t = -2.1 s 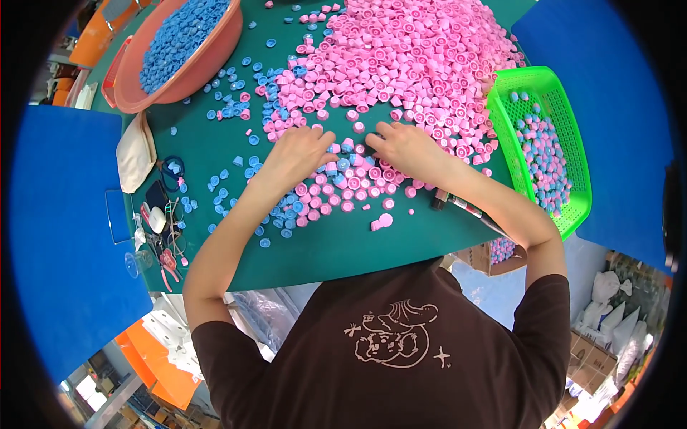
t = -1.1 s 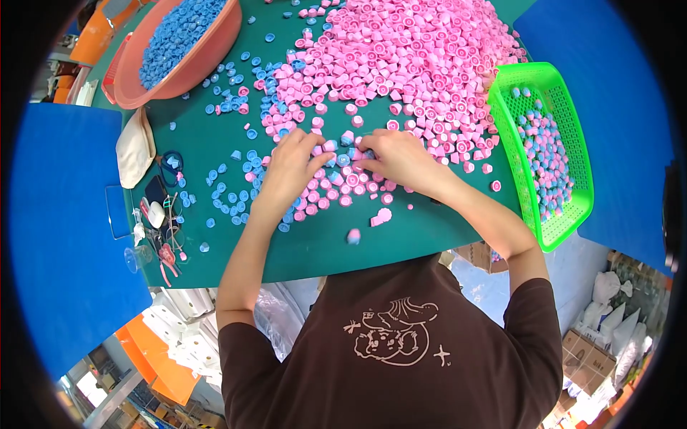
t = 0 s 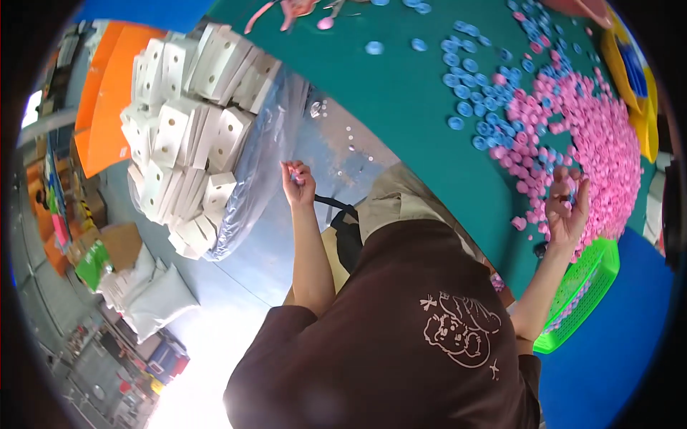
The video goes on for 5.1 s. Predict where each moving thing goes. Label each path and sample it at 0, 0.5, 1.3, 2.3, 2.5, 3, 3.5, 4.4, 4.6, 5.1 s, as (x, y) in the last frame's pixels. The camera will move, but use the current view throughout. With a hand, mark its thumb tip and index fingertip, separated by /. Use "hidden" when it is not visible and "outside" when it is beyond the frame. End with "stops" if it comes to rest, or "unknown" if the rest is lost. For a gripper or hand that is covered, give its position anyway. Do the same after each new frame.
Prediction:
handful of pink-and-blue caps: (297, 176) hidden hidden hidden hidden hidden (331, 147) hidden hidden hidden
handful of pink-and-blue caps: (569, 195) (427, 155) (348, 115) (337, 105) (336, 105) (340, 108) hidden hidden hidden hidden
left hand: (278, 164)/(285, 164) (320, 166)/(321, 171) (324, 126)/(325, 130) (352, 110)/(356, 117) (343, 119)/(349, 126) (324, 148)/(330, 154) (335, 133)/(339, 138) (592, 310)/(588, 310) (584, 264)/(586, 258) (526, 129)/(531, 121)
right hand: (584, 180)/(574, 175) (404, 146)/(397, 135) (363, 97)/(354, 87) (343, 98)/(331, 88) (344, 98)/(330, 89) (352, 100)/(334, 92) (314, 103)/(309, 93) (561, 327)/(568, 325) (568, 299)/(574, 291) (541, 174)/(545, 149)

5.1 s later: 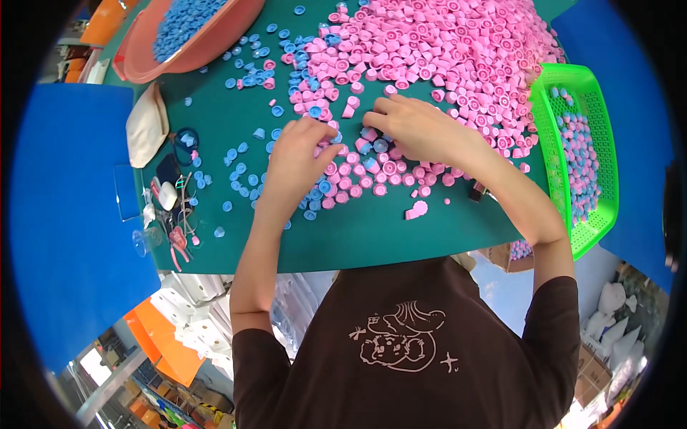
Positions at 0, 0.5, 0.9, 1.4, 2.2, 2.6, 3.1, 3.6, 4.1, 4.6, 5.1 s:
handful of pink-and-blue caps: hidden hidden (373, 138) (357, 123) (360, 110) (308, 104) (315, 83) (367, 71) (572, 128) hidden hidden
handful of pink-and-blue caps: hidden (401, 131) (430, 106) (402, 139) (365, 182) (388, 166) (421, 145) (458, 121) (596, 181) hidden hidden
pile of pink plastic caps: (445, 59) (445, 59) (445, 59) (445, 59) (445, 59) (445, 59) (445, 59) (445, 59) (445, 59) (445, 59) (449, 74)
left hand: (333, 145)/(328, 135) (358, 149)/(357, 132) (379, 163)/(377, 137) (367, 137)/(364, 119) (359, 121)/(356, 106) (312, 83)/(322, 76) (302, 58)/(322, 55) (352, 34)/(376, 42) (557, 81)/(582, 111) (546, 328)/(557, 311) (401, 425)/outside
right hand: (401, 140)/(373, 124) (396, 143)/(387, 128) (418, 115)/(411, 108) (383, 156)/(383, 143) (366, 191)/(363, 166) (353, 182)/(363, 160) (355, 171)/(360, 148) (463, 107)/(447, 112) (613, 185)/(607, 159) (603, 176)/(604, 160) (452, 116)/(451, 92)

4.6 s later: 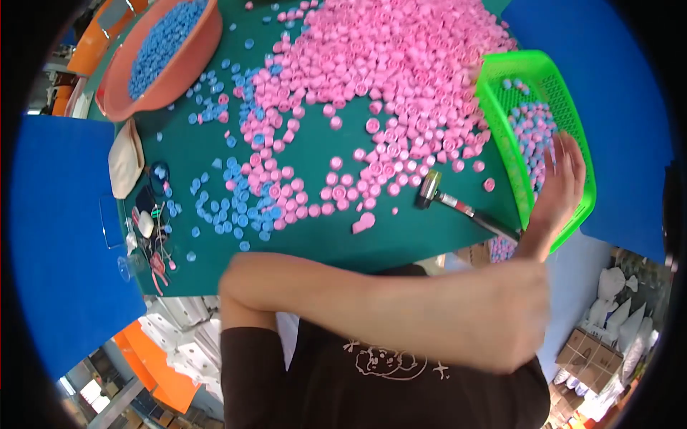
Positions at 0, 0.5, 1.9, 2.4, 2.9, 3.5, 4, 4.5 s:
pile of pink plastic caps: (392, 70) (381, 87) (367, 86) (362, 94) (368, 85) (368, 82) (371, 81) (365, 82)
left hand: (512, 331)/(524, 312) outside (350, 204)/(320, 154) (347, 213)/(325, 167) (343, 196)/(331, 157) (345, 170)/(329, 134) (327, 148)/(312, 115) (319, 154)/(306, 124)
right hand: (571, 157)/(571, 140) (390, 123)/(386, 99) (355, 180)/(343, 132) (374, 189)/(362, 157) (358, 161)/(352, 129) (356, 145)/(353, 112) unknown

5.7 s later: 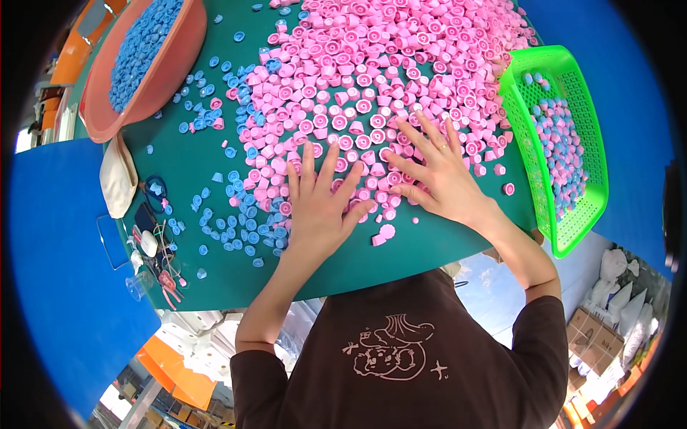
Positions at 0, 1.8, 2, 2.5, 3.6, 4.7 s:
black-handled mallet: (446, 210) (446, 210) (446, 210) (446, 210) (446, 210) (437, 149)
left hand: (370, 204)/(359, 167) (364, 192)/(354, 159) (297, 197)/(285, 170) (265, 226)/(257, 206) (214, 210)/(206, 206) (317, 217)/(307, 202)
right hand: (399, 190)/(386, 155) (419, 173)/(416, 146) (419, 180)/(413, 150) (410, 198)/(402, 170) (498, 207)/(499, 190) (454, 195)/(447, 167)

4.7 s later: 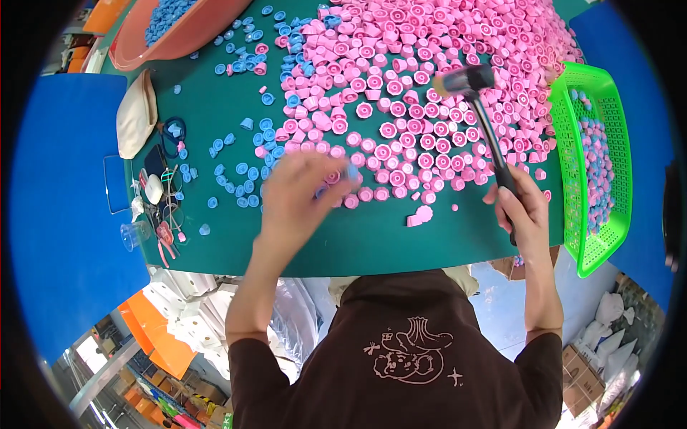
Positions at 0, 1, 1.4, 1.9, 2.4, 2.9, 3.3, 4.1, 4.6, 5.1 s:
black-handled mallet: (488, 137) (416, 124) (468, 106) (471, 108) (544, 143) (518, 127) (515, 130) (518, 122) (502, 125) (438, 144)
handful of blue plastic caps: hidden hidden hidden hidden (169, 31) (186, 26) (147, 50) (248, 127) stops
blue plastic cap: (351, 173) (363, 110) stops
blue plastic cap: hidden hidden hidden hidden hidden hidden hidden hidden (236, 148) (338, 125)
left hand: (351, 185)/(344, 166) (254, 123)/(249, 115) (268, 123)/(264, 116) (260, 134)/(253, 131) (186, 10)/(184, 21) (211, 16)/(206, 13) (175, 27)/(176, 25) (224, 142)/(220, 133) (236, 157)/(231, 143) (337, 137)/(333, 119)
right hand: (500, 189)/(494, 160) (457, 170)/(449, 134) (484, 157)/(473, 134) (485, 159)/(478, 137) (538, 177)/(540, 157) (517, 168)/(519, 147) (514, 172)/(516, 149) (514, 172)/(506, 142) (503, 182)/(501, 147) (467, 196)/(469, 159)

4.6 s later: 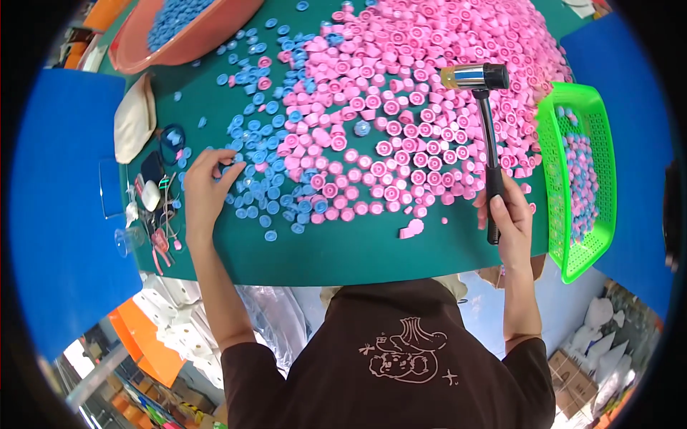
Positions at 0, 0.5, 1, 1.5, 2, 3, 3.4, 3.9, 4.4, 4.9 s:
black-handled mallet: (491, 145) (431, 162) (402, 162) (401, 160) (423, 137) (443, 180) (425, 176) (456, 154) (456, 159) (447, 164)
blue plastic cap: (237, 159) (338, 142) stops
blue plastic cap: hidden hidden hidden hidden (246, 137) (386, 149) stops
blue plastic cap: hidden hidden hidden hidden hidden hidden hidden (251, 180) (380, 131) (391, 130)
left hand: (237, 167)/(232, 154) (336, 152)/(333, 136) (341, 153)/(333, 139) (305, 148)/(296, 136) (246, 142)/(242, 134) (387, 160)/(385, 143) (302, 155)/(294, 142) (249, 191)/(244, 176) (378, 140)/(378, 120) (389, 139)/(389, 122)
right hand: (490, 196)/(489, 164) (456, 210)/(459, 175) (439, 205)/(433, 170) (437, 202)/(431, 166) (449, 186)/(447, 151) (468, 221)/(469, 189) (461, 219)/(458, 186) (474, 201)/(478, 166) (476, 207)/(480, 174) (472, 208)/(475, 175)

